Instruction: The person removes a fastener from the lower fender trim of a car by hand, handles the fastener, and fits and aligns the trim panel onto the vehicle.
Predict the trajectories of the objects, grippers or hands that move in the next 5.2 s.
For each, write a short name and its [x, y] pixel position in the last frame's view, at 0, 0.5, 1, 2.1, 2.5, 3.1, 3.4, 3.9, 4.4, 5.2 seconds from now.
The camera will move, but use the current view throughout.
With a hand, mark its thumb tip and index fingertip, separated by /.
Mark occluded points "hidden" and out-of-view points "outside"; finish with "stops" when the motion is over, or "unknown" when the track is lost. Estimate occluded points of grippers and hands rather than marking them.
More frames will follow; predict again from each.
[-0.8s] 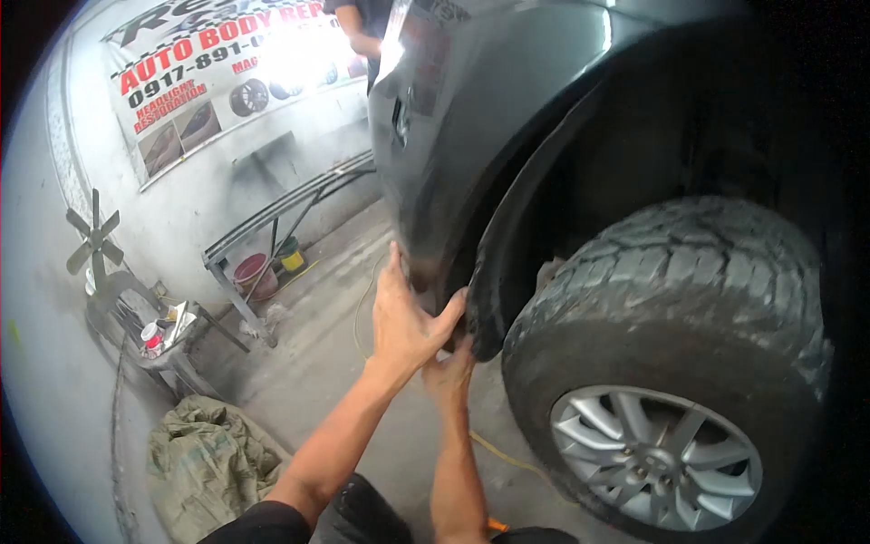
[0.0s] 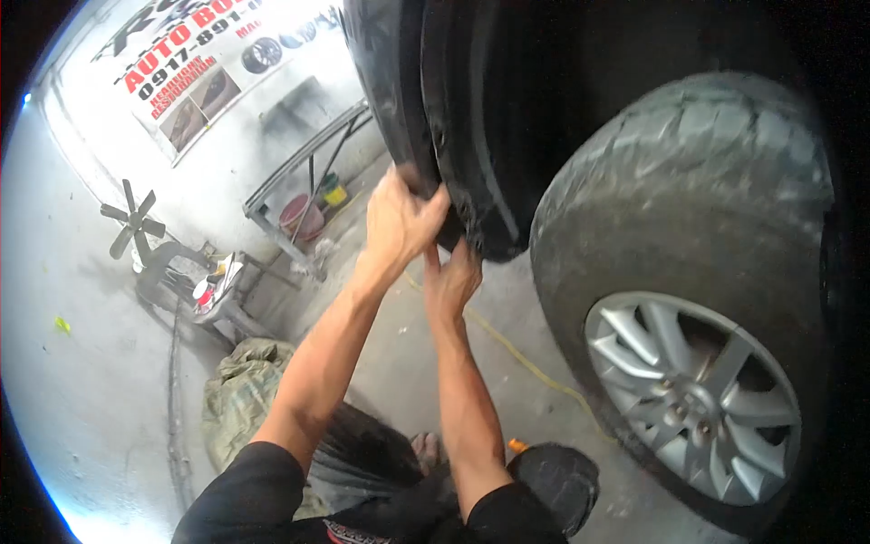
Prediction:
dark gray fender trim panel: [411, 143] [427, 186] [445, 231] [448, 229] [438, 192] [431, 189] [424, 191] [419, 190] [416, 195] [424, 186]
left hand: [444, 183]/[419, 184] [429, 210]/[393, 188] [463, 218]/[462, 194] [458, 217]/[471, 207] [489, 288]/[470, 241] [542, 294]/[480, 254] [546, 297]/[480, 256] [548, 298]/[479, 255] [503, 293]/[473, 249] [441, 245]/[411, 224]
right hand: [423, 235]/[455, 229] [417, 236]/[455, 225] [418, 235]/[449, 237] [423, 236]/[452, 239] [418, 234]/[451, 238] [418, 233]/[445, 241] [416, 234]/[442, 243] [416, 232]/[441, 239] [420, 239]/[448, 238] [421, 238]/[451, 226]

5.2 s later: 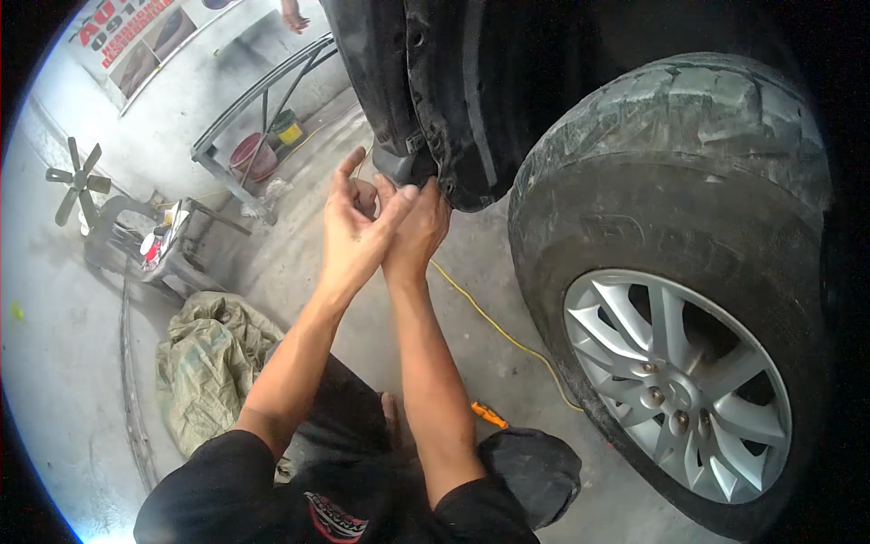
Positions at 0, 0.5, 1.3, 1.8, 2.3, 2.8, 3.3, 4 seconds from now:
left hand: [405, 189]/[367, 161] [436, 187]/[403, 168] [433, 187]/[412, 177] [431, 193]/[407, 175] [433, 184]/[416, 166] [435, 186]/[411, 161] [433, 179]/[413, 168] [425, 192]/[400, 179]
right hand: [379, 179]/[417, 166] [429, 208]/[446, 181] [423, 208]/[430, 185] [445, 198]/[437, 177] [456, 171]/[438, 149] [442, 159]/[432, 151] [439, 159]/[426, 155] [434, 203]/[441, 182]

